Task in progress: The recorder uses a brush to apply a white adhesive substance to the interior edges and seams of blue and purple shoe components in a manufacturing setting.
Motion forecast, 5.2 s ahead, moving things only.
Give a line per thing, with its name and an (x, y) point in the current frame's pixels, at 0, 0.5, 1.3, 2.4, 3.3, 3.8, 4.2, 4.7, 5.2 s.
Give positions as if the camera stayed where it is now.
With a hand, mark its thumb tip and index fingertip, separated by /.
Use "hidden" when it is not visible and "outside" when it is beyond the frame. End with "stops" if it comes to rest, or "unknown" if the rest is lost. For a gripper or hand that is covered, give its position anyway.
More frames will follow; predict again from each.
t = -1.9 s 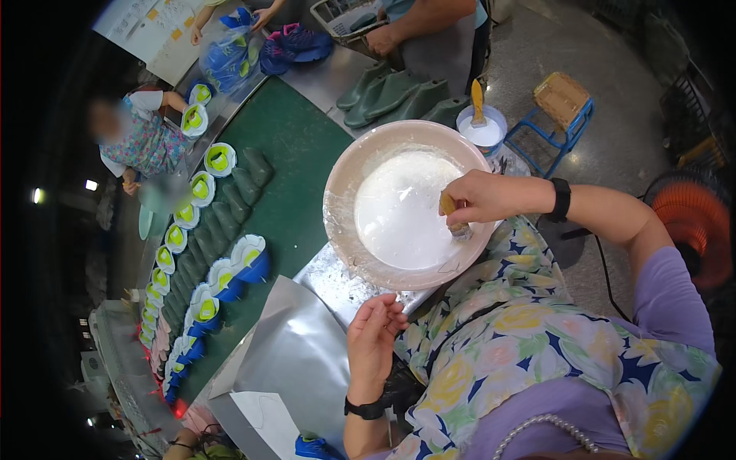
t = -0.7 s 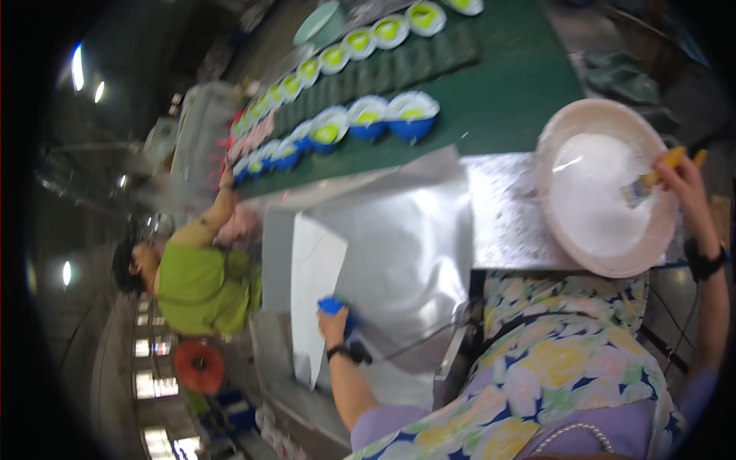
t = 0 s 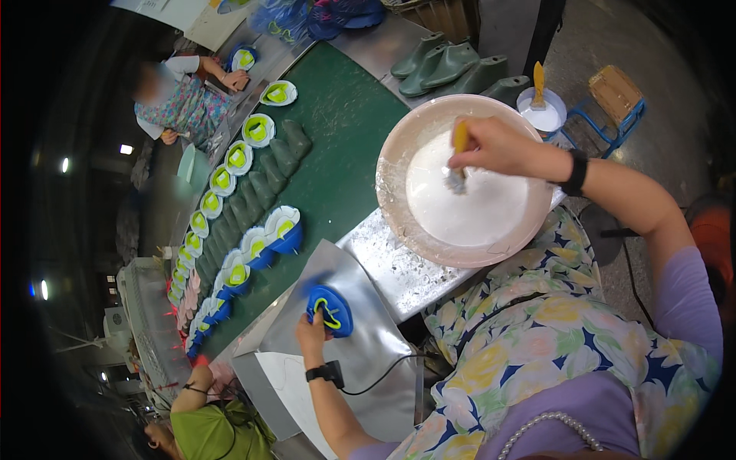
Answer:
yellow-handled glue brush: (458, 158) (467, 118) (461, 156) (442, 169) (459, 173) (459, 155) (472, 165) (449, 171) (470, 164)
blue shoe upper with green tongue: (330, 310) (338, 312) (335, 268) (382, 190) (423, 239) (337, 217) (281, 215) (283, 225) (283, 225)
blue shoe upper with green tongue: hidden hidden hidden hidden (358, 173) (358, 173) (358, 173) (360, 173) (365, 222)
left hand: (323, 318)/(315, 317) (325, 305)/(317, 302) (294, 270)/(299, 252) (341, 216)/(325, 195) (368, 235)/(369, 212) (310, 229)/(308, 215) (287, 234)/(276, 227) (349, 190)/(335, 190) (380, 268)/(371, 237)
right hand: (460, 161)/(464, 148) (462, 128)/(470, 111) (461, 168)/(464, 152) (437, 166)/(442, 158) (454, 186)/(453, 165) (459, 157)/(464, 142) (472, 163)/(477, 152) (446, 178)/(454, 165) (467, 172)/(473, 159)

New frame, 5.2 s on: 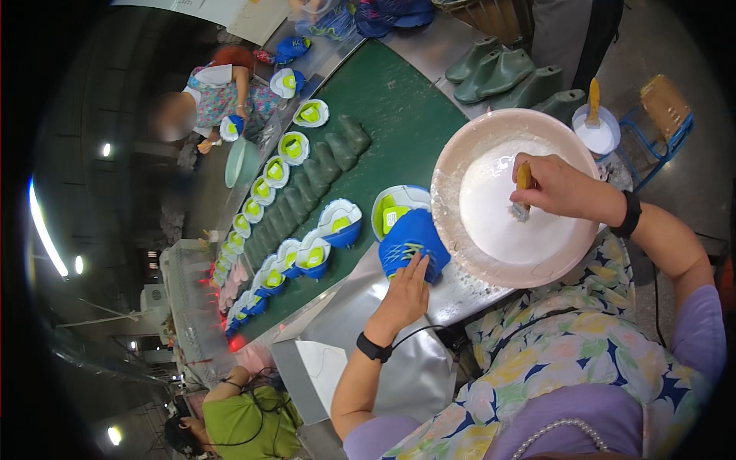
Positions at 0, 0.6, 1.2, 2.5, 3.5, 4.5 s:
yellow-handled glue brush: (522, 190) (523, 179) (509, 144) (493, 191) (525, 189) (532, 192)
blue shoe upper with green tongue: (414, 245) (362, 241) (462, 211) (461, 248) (334, 225) (339, 212)
left hand: (425, 282)/(418, 252) (349, 247)/(336, 224) (407, 213)/(408, 185) (436, 240)/(426, 216) (341, 229)/(340, 223) (326, 229)/(334, 215)
right hand: (519, 198)/(525, 184) (520, 196)/(525, 181) (502, 162)/(511, 143) (488, 209)/(489, 189) (523, 188)/(534, 181) (531, 189)/(539, 178)

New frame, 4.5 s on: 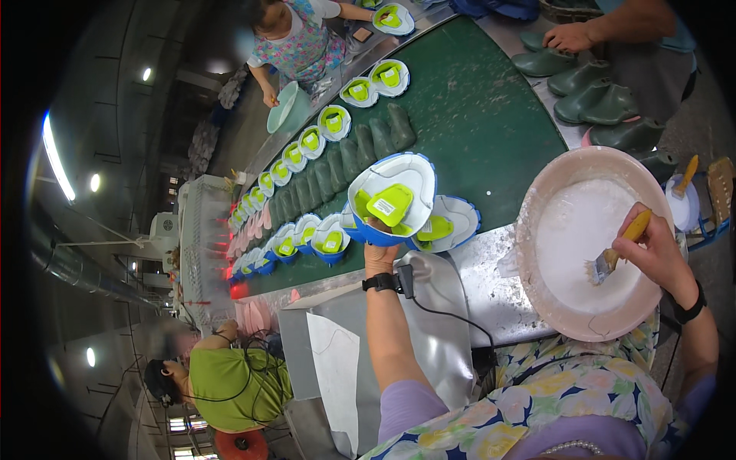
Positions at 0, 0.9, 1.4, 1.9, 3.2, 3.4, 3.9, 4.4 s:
yellow-handled glue brush: (618, 248) (620, 248) (622, 255) (631, 261) (626, 269) (628, 268) (637, 272) (633, 274)
blue shoe upper with green tongue: (391, 199) (397, 197) (363, 206) (423, 207) (397, 329) (396, 332) (399, 325) (391, 334)
blue shoe upper with green tongue: (444, 224) (444, 224) (444, 224) (444, 224) (393, 358) (410, 374) stops
left hand: (370, 213)/(381, 199) (391, 210)/(390, 202) (351, 221)/(357, 208) (409, 215)/(411, 210) (372, 347)/(363, 333) (387, 372)/(378, 358) (411, 347)/(411, 338) (381, 364)/(379, 354)
right hand: (618, 245)/(628, 236) (621, 243)/(628, 233) (622, 253)/(630, 241) (634, 256)/(641, 246) (629, 260)/(634, 249) (631, 258)/(636, 248) (639, 262)/(644, 253) (636, 272)/(642, 262)

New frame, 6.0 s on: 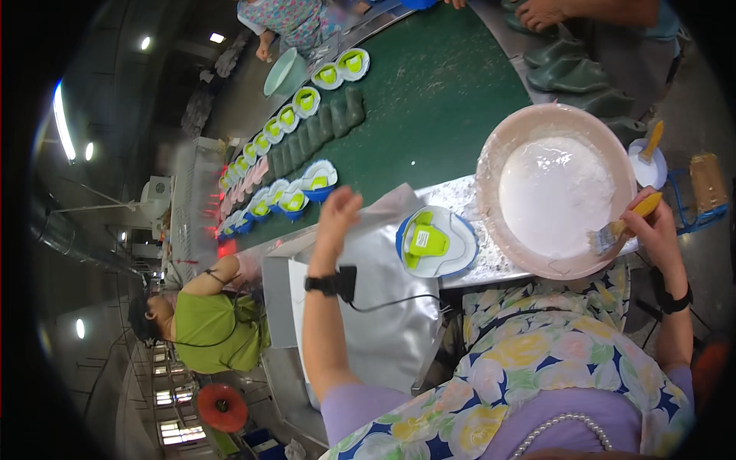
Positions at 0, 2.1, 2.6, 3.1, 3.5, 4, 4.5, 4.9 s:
yellow-handled glue brush: (624, 223) (668, 312) stops
right hand: (628, 214)/(633, 208) (677, 309)/(665, 307) (678, 315)/(674, 306) (677, 313)/(667, 310) stops

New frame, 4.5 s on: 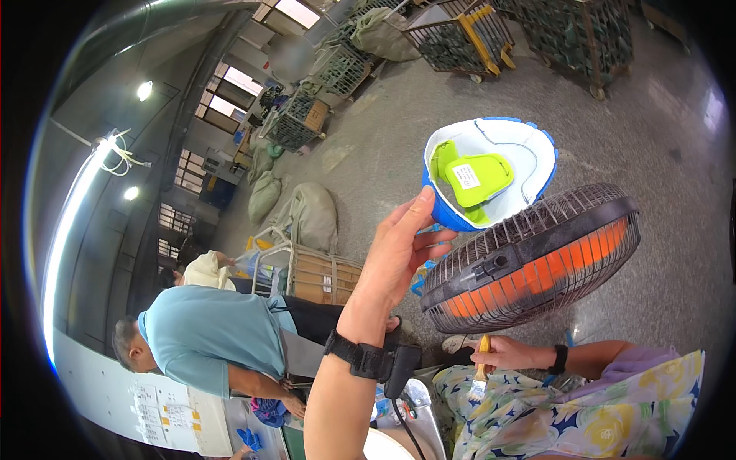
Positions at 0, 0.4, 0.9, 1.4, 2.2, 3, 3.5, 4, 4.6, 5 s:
yellow-handled glue brush: (482, 365) (475, 373) (423, 424) (400, 436) (378, 448) (365, 458) (345, 443) (364, 440) (366, 440) (372, 448)
blue shoe upper with green tongue: (490, 172) (468, 183) hidden hidden hidden hidden hidden hidden hidden hidden
left hand: (424, 189)/(443, 199) (345, 264)/(346, 254) outside outside outside outside outside unknown
right hand: (474, 358)/(478, 362) (470, 362)/(473, 365) (413, 411)/(416, 411) (389, 427)/(388, 434) (367, 442)/(370, 445) (356, 449)/(356, 450) (344, 446)/(342, 438) (370, 445)/(367, 438) (371, 445)/(368, 436) (377, 452)/(372, 445)

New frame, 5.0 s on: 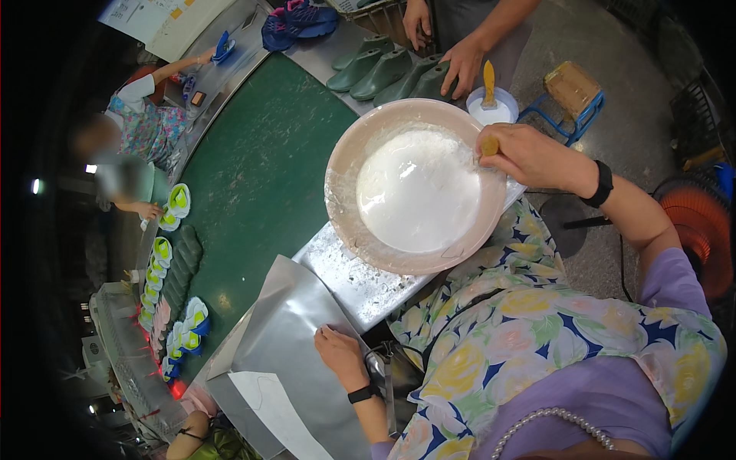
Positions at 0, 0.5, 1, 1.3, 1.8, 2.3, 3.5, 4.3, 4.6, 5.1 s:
yellow-handled glue brush: (486, 152) (487, 159) (495, 143) (484, 165) (491, 152) (491, 148) (496, 147) (411, 199) (405, 206) (401, 217)
left hand: (336, 333)/(328, 328) (338, 334)/(332, 329) (337, 337)/(330, 331) (339, 337)/(331, 331) (343, 337)/(336, 332) (342, 337)/(334, 331) (341, 338)/(332, 330) (352, 260)/(344, 252) (365, 262)/(359, 252) (369, 261)/(362, 252)
right hand: (488, 162)/(489, 149) (489, 167)/(490, 157) (494, 157)/(497, 147) (485, 180)/(484, 166) (492, 167)/(493, 157) (496, 163)/(499, 154) (502, 163)/(503, 149) (419, 175)/(415, 185) (413, 180)/(404, 189) (407, 187)/(394, 193)

